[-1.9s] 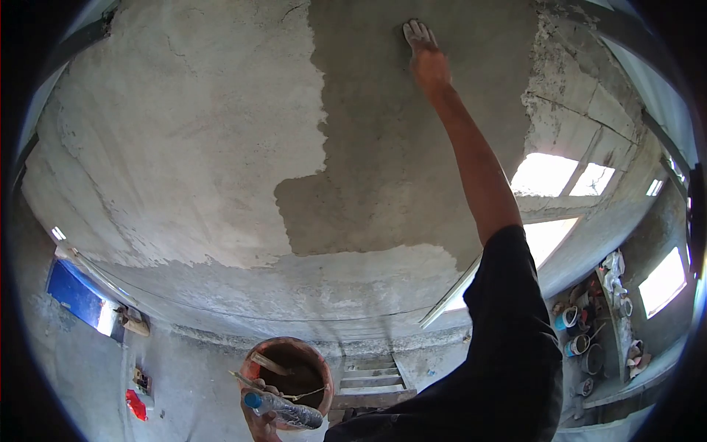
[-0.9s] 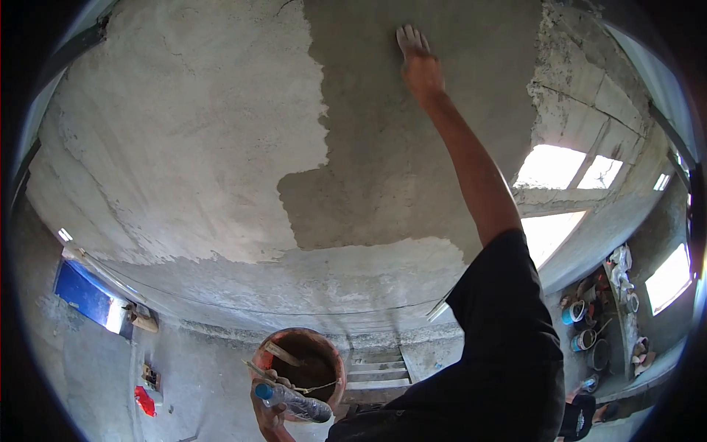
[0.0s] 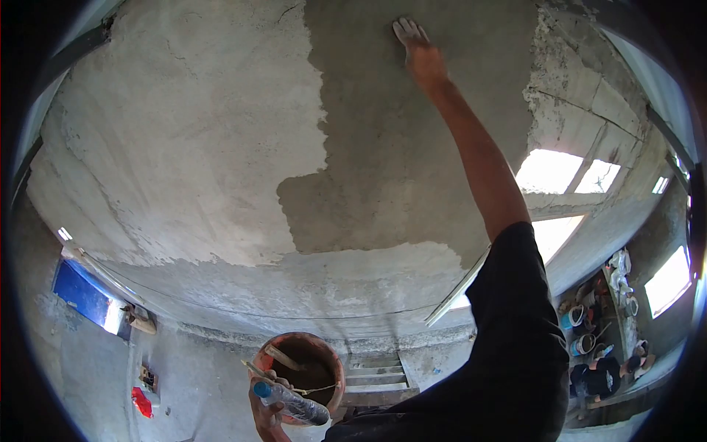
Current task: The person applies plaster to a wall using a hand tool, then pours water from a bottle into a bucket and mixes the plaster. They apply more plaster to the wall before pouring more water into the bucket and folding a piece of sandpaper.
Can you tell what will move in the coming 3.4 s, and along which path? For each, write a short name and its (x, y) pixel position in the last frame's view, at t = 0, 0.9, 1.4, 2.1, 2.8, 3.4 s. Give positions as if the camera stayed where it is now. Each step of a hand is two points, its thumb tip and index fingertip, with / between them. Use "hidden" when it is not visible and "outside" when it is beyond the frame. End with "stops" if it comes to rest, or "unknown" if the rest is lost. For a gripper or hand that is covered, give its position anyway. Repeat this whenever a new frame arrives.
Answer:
orange plaster bucket: (298, 375) (303, 371) (305, 370) (310, 368) stops
clear plastic water bottle with blue cap: (293, 403) (298, 401) (300, 400) stops
dark folded piece of sandpaper: (407, 32) (422, 34) (421, 28) (417, 31) (431, 46) (424, 30)
left hand: (284, 404)/(268, 378) (290, 402)/(275, 378) (293, 402)/(277, 378) (300, 396)/(284, 371) (298, 394)/(289, 370) (295, 388)/(289, 367)
right hand: (408, 46)/(396, 26) (427, 52)/(417, 28) (423, 42)/(410, 20) (421, 48)/(410, 26) (436, 63)/(424, 39) (431, 51)/(419, 29)

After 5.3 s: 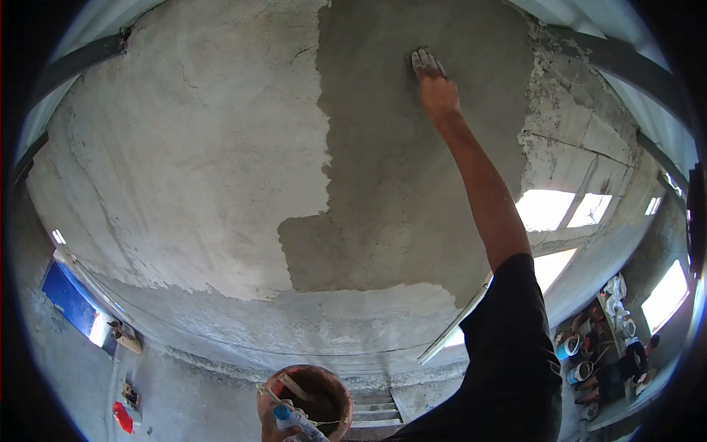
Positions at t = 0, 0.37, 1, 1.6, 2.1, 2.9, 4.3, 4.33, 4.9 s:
dark folded piece of sandpaper: (420, 61) (431, 67) (420, 71) (429, 98) (425, 111) (415, 54) (388, 128) (397, 106) (372, 286)
right hand: (424, 83)/(420, 62) (426, 81)/(431, 62) (415, 86)/(419, 72) (417, 106)/(426, 98) (421, 117)/(425, 103) (426, 86)/(415, 62) (409, 144)/(385, 126) (414, 125)/(393, 104) (382, 295)/(371, 284)

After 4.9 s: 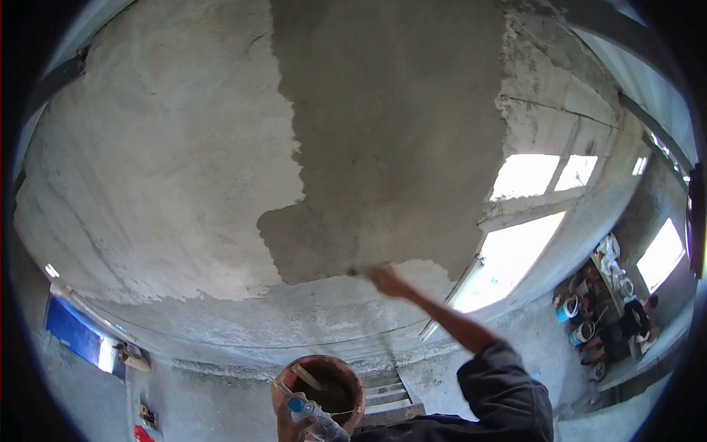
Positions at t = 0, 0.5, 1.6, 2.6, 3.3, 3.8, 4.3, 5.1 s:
orange plaster bucket: (320, 394) (337, 392) (322, 398) (300, 412) (312, 404) (316, 403) (327, 398) (331, 405)
clear plastic water bottle with blue cap: (319, 422) (337, 413) (316, 420) (292, 433) (304, 428) (310, 427) (327, 419) (327, 421)
dark folded piece of sandpaper: (360, 271) (405, 398) (415, 300) (435, 113) (436, 142) (424, 369) (435, 392) (417, 400)
left hand: (314, 419)/(303, 398) (336, 406)/(326, 391) (315, 411)/(304, 392) (281, 424)/(261, 411) (294, 418)/(280, 406) (305, 417)/(291, 405) (319, 406)/(306, 395) (317, 409)/(305, 399)
right hand: (372, 279)/(358, 268) (408, 395)/(403, 395) (414, 296)/(407, 298) (433, 132)/(436, 101) (437, 162)/(434, 137) (419, 367)/(419, 365) (433, 385)/(432, 385) (412, 401)/(409, 400)

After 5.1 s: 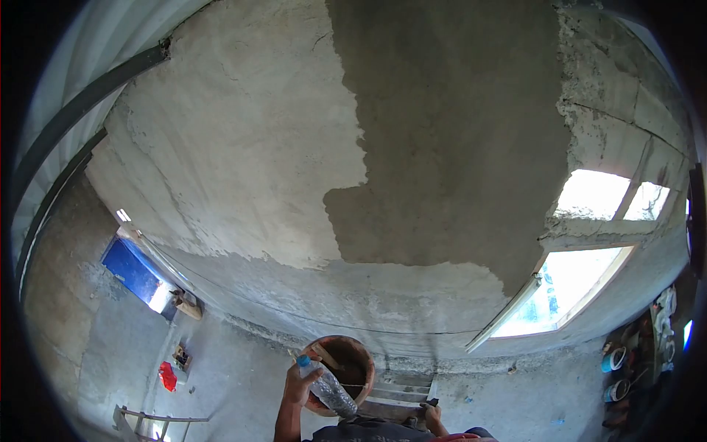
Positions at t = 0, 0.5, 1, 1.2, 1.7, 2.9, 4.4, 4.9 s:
orange plaster bucket: (337, 373) (323, 369) (320, 365) (320, 363) (346, 363) (370, 354) (399, 373) (392, 389)
clear plastic water bottle with blue cap: (327, 387) (321, 381) (321, 380) (326, 377) (346, 380) (395, 373) (455, 424) (456, 421)
dark folded piece of sandpaper: (430, 406) (428, 406) (428, 406) (429, 398) (442, 417) hidden hidden hidden
left hand: (323, 372)/(317, 361) (315, 367)/(309, 356) (320, 368)/(313, 356) (325, 364)/(320, 353) (353, 370)/(353, 363) (399, 369)/(396, 358) (413, 377)/(413, 380) (406, 402)/(405, 401)
right hand: (425, 405)/(423, 403) (424, 405)/(422, 404) (424, 402)/(422, 404) (425, 397)/(424, 398) (436, 405)/(434, 408) (395, 390)/(405, 370) (443, 427)/(458, 418) (443, 426)/(457, 417)

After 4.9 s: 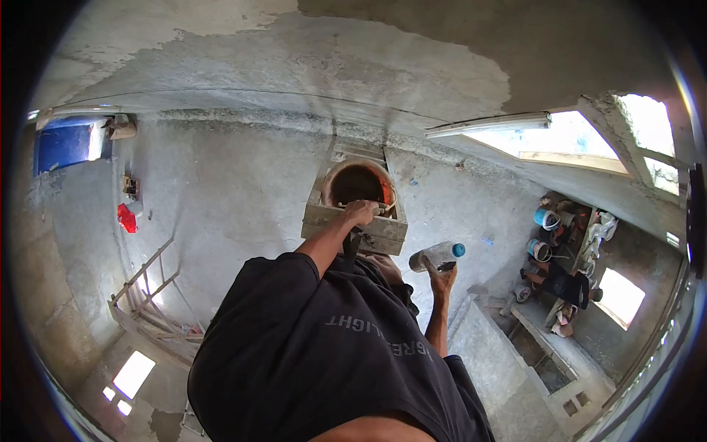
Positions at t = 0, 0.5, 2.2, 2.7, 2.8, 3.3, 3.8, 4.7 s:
clear plastic water bottle with blue cap: (437, 256) (433, 256) hidden hidden hidden (410, 231) (412, 225) (379, 194)
left hand: (378, 213)/(376, 208) (357, 176)/(352, 169) unknown

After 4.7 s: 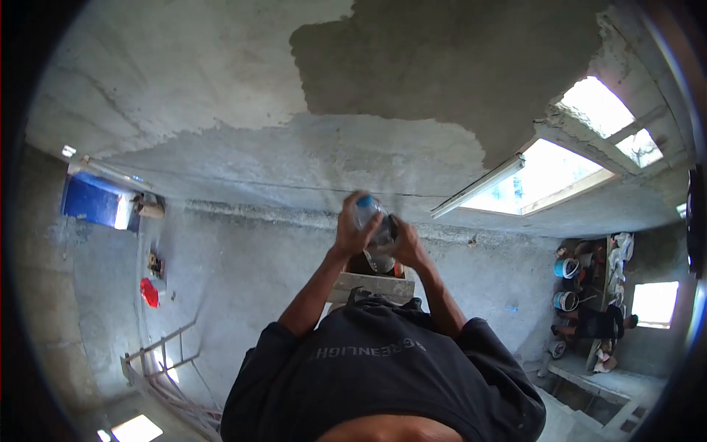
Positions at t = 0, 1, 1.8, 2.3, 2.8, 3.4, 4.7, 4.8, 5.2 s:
clear plastic water bottle with blue cap: (373, 230) (242, 205) (223, 222) (246, 241) (290, 248) (299, 244) (332, 291) (334, 294) (332, 298)
dark folded piece of sandpaper: (390, 230) (432, 249) (426, 248) (412, 240) (357, 232) (343, 219) (368, 224) (369, 226) (363, 231)
left hand: (375, 214)/(360, 191) (240, 218)/(241, 207) (204, 244)/(205, 232) (200, 242)/(200, 244) (296, 231)/(269, 206) (307, 238)/(291, 220) (344, 293)/(329, 278) (347, 300)/(331, 282) (348, 305)/(331, 282)
right hand: (375, 243)/(383, 223) (423, 241)/(424, 241) (417, 240)/(418, 240) (404, 234)/(404, 235) (353, 230)/(347, 226) (350, 206)/(338, 209) (366, 226)/(370, 217) (367, 228)/(371, 219) (362, 232)/(365, 224)

